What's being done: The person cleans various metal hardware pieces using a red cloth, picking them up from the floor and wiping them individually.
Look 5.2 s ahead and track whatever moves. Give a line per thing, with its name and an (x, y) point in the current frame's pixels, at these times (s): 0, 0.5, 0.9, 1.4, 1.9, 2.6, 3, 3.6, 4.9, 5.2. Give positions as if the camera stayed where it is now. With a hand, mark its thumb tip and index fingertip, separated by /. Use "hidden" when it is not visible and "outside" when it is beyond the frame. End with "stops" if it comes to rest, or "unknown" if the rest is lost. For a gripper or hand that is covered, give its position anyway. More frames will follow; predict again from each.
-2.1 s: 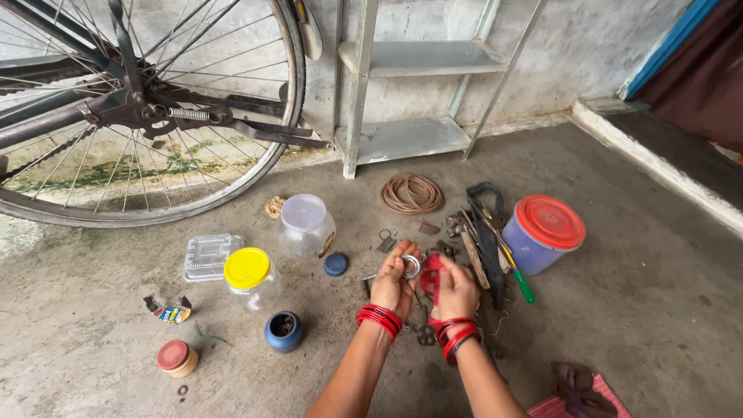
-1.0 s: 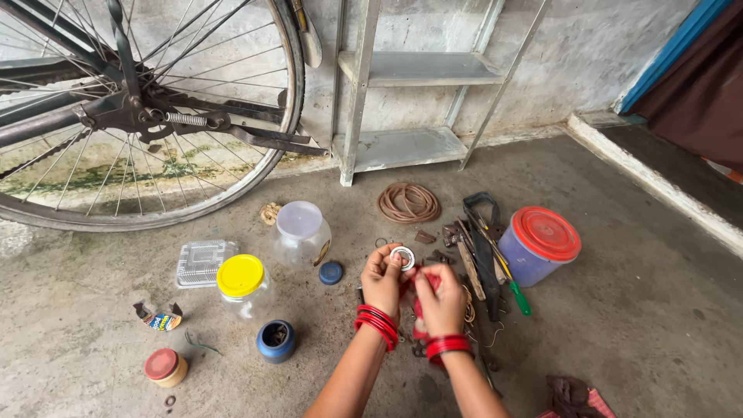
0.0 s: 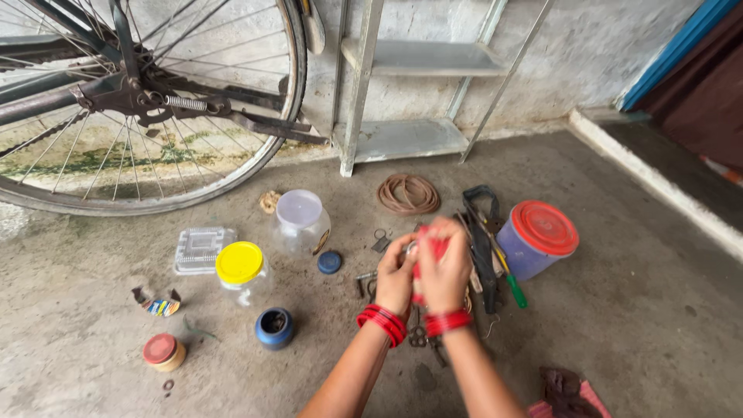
red cloth: (430, 253) (422, 243) (424, 256) (422, 273) (408, 260) (415, 250) (400, 282) (418, 273) (432, 305) (436, 310)
shiny silver bearing ring: (411, 248) hidden hidden hidden hidden hidden hidden hidden (415, 263) (415, 263)
left hand: (416, 253)/(419, 243) (410, 254)/(420, 259) (413, 258)/(421, 253) (407, 256)/(411, 263) (400, 253)/(411, 251) (404, 258)/(414, 266) (401, 254)/(418, 261) (403, 256)/(421, 265) (367, 285)/(367, 273) (364, 323)/(378, 302)
right hand: (424, 241)/(437, 232) (412, 223)/(420, 222) (414, 252)/(424, 251) (411, 280)/(418, 272) (393, 264)/(400, 258) (399, 249)/(410, 251) (391, 276)/(402, 276) (399, 261)/(413, 268) (441, 293)/(443, 287) (443, 299)/(444, 293)

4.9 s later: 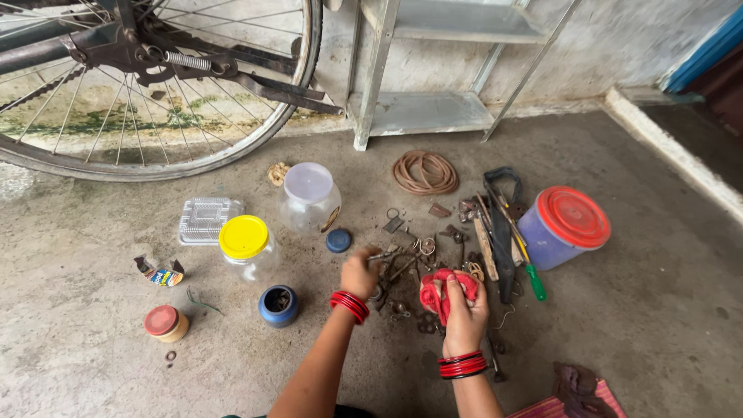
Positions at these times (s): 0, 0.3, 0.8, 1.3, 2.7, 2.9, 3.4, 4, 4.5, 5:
red cloth: (445, 291) (448, 296) (454, 272) (441, 232) (422, 247) (450, 224) (444, 229) (431, 250) (467, 240) (430, 233)
dark steel bearing ring: hidden hidden (398, 247) hidden hidden hidden hidden hidden (418, 246) hidden
left hand: (376, 264)/(376, 251) (370, 301)/(385, 281) (387, 236)/(409, 236) (405, 228)/(429, 223) (405, 230)/(419, 213) (424, 236)/(437, 218) (415, 233)/(436, 225) (417, 239)/(429, 225) (411, 236)/(417, 237) (418, 242)/(424, 249)
right hand: (455, 279)/(457, 273) (456, 285)/(458, 279) (464, 263)/(471, 254) (421, 244)/(426, 233) (418, 243)/(426, 241) (442, 224)/(450, 224) (437, 235)/(445, 232) (429, 252)/(439, 247) (465, 244)/(473, 227) (434, 228)/(436, 229)

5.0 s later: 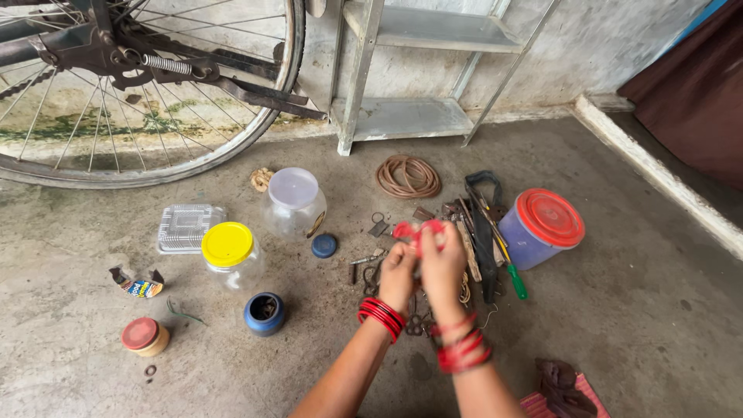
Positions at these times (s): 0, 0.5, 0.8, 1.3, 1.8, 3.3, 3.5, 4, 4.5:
red cloth: (421, 235) (428, 238) (403, 277) (448, 251) (422, 240) (463, 260) (436, 260) (412, 268) (407, 277)
left hand: (409, 244)/(416, 251) (409, 246)/(416, 256) (398, 241)/(400, 253) (415, 246)/(423, 245) (405, 244)/(419, 248) (383, 238)/(424, 229) (383, 234)/(431, 226) (381, 236)/(422, 227) (380, 238)/(422, 232)
right hand: (425, 230)/(427, 230) (417, 234)/(424, 235) (395, 267)/(405, 267) (466, 254)/(454, 243) (413, 243)/(422, 242) (455, 249)/(465, 241) (419, 264)/(424, 262) (402, 272)/(410, 269) (396, 276)/(402, 269)

